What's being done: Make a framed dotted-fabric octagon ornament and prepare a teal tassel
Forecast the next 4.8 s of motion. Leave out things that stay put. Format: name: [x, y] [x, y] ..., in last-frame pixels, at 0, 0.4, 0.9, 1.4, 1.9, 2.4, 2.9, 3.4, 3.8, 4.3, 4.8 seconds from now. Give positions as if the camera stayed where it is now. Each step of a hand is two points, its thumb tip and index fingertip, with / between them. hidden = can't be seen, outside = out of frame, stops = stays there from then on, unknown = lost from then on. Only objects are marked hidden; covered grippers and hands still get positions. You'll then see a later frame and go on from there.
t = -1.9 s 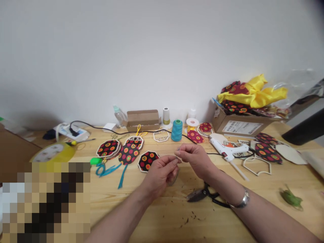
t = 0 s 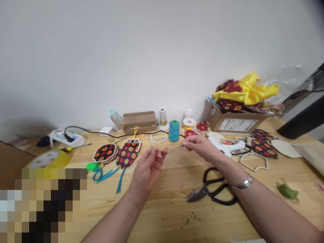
teal thread bundle: [172, 150] [173, 171] [170, 181] [171, 183] [170, 184] [170, 183] stops
black-handled scissors: [207, 191] [207, 191] [207, 191] [207, 191] [207, 191] [207, 191] [207, 191] [207, 191] [202, 160] [199, 167] [194, 170]
left hand: [156, 150]/[157, 153] [147, 150]/[160, 156] [174, 158]/[180, 157] [178, 161]/[182, 158] [178, 161]/[180, 161] [178, 161]/[178, 163] [176, 159]/[176, 161] [173, 158]/[173, 159] [171, 156]/[172, 157] [169, 154]/[170, 156] [173, 158]/[174, 159]
right hand: [181, 143]/[186, 149] [180, 149]/[183, 154] [176, 160]/[177, 167] [176, 160]/[176, 166] [177, 157]/[177, 161] [178, 156]/[177, 160] [193, 159]/[195, 163] [226, 194]/[208, 184] [201, 174]/[200, 167] [193, 175]/[205, 176] [186, 176]/[199, 178]

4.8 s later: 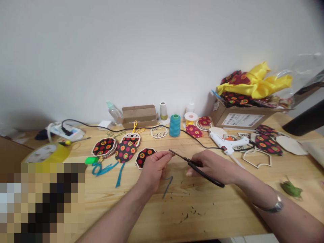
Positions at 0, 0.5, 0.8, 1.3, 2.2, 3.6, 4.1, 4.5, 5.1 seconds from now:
black-handled scissors: [195, 167] [194, 166] [193, 165] [198, 188] [209, 169] [213, 167] stops
left hand: [174, 154]/[174, 154] [175, 154]/[176, 154] [174, 154]/[175, 154] [168, 150]/[169, 151] [153, 143]/[172, 149] [168, 150]/[171, 149] [170, 151]/[172, 152] [172, 152]/[172, 153] [173, 153]/[172, 154]
right hand: [187, 172]/[199, 174] [186, 171]/[197, 173] [186, 170]/[195, 172] [204, 197]/[210, 188] [200, 156]/[204, 156] [175, 151]/[175, 156] [174, 153]/[172, 157] [173, 155]/[171, 160] [173, 155]/[173, 160]

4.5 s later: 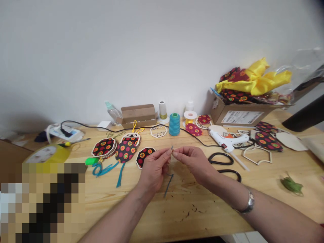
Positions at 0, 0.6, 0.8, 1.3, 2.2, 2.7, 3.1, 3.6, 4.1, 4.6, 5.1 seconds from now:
teal thread bundle: [171, 175] [171, 175] [172, 175] [172, 176] [172, 167] [182, 151] [182, 146] [180, 156] [185, 144] [177, 162] [178, 153]
left hand: [172, 151]/[172, 151] [173, 151]/[172, 152] [172, 151]/[172, 153] [175, 153]/[175, 155] [181, 158]/[182, 162] [180, 158]/[182, 162] [171, 153]/[170, 145] [180, 162]/[184, 155] [170, 153]/[171, 145] [174, 152]/[183, 166] [178, 157]/[180, 161]
right hand: [173, 154]/[171, 158] [173, 154]/[173, 158] [172, 154]/[175, 157] [174, 152]/[173, 151] [186, 139]/[182, 142] [194, 132]/[195, 139] [200, 127]/[202, 133] [185, 143]/[188, 150] [220, 115]/[226, 124] [181, 154]/[183, 160] [180, 182]/[174, 188]

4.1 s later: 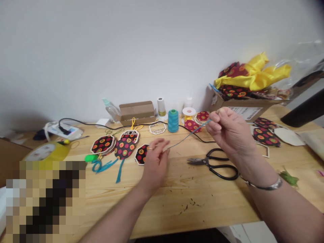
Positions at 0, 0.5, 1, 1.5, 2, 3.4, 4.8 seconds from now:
teal thread bundle: [183, 140] [174, 158] [176, 149] [171, 168] [172, 172] [169, 172] [171, 172]
left hand: [169, 150]/[170, 141] [172, 148]/[181, 161] [176, 153]/[178, 156] [174, 150]/[175, 152] [174, 151]/[173, 153] [167, 149]/[168, 154] [169, 151]/[170, 155]
right hand: [217, 110]/[223, 119] [179, 149]/[181, 155] [178, 177]/[172, 183] [177, 211]/[175, 217] [180, 224]/[179, 227] [166, 111]/[167, 119] [214, 134]/[210, 137]

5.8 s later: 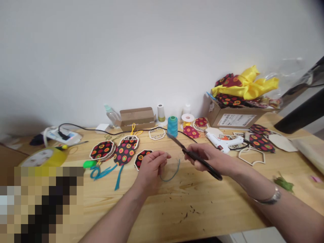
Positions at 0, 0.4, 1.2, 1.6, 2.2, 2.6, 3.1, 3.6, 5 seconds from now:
black-handled scissors: [192, 155] [195, 163] [192, 165] [192, 164] [210, 167] [218, 162] stops
left hand: [169, 153]/[170, 158] [168, 152]/[170, 156] [170, 155]/[171, 158] [169, 155]/[171, 158] [163, 148]/[164, 151] [160, 146]/[167, 151] [154, 146]/[172, 146] [171, 154]/[175, 149] [165, 149]/[165, 151]
right hand: [190, 167]/[189, 162] [191, 170]/[202, 174] [187, 173]/[195, 177] [188, 172]/[192, 177] [221, 176]/[224, 176] [223, 159]/[232, 163] [169, 154]/[167, 159] [172, 153]/[173, 156] [176, 154]/[175, 157]

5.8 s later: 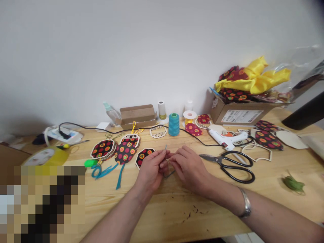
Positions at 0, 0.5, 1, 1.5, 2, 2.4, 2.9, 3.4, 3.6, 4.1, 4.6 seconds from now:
teal thread bundle: [168, 175] [168, 175] [168, 175] [168, 175] [172, 171] [175, 169] [174, 154] [179, 145] [186, 150] [177, 152] [172, 164]
left hand: [169, 150]/[169, 152] [168, 150]/[169, 151] [169, 150]/[169, 151] [169, 150]/[169, 153] [175, 153]/[176, 159] [177, 155]/[179, 161] [176, 155]/[178, 159] [171, 153]/[171, 148] [168, 151]/[170, 149] [176, 156]/[175, 166] [174, 153]/[176, 156]
right hand: [173, 161]/[171, 165] [173, 162]/[170, 165] [172, 162]/[168, 164] [175, 155]/[175, 161] [173, 152]/[170, 154] [174, 151]/[176, 155] [182, 139]/[184, 144] [197, 125]/[195, 133] [195, 128]/[196, 132] [176, 170]/[175, 177] [177, 196]/[181, 208]

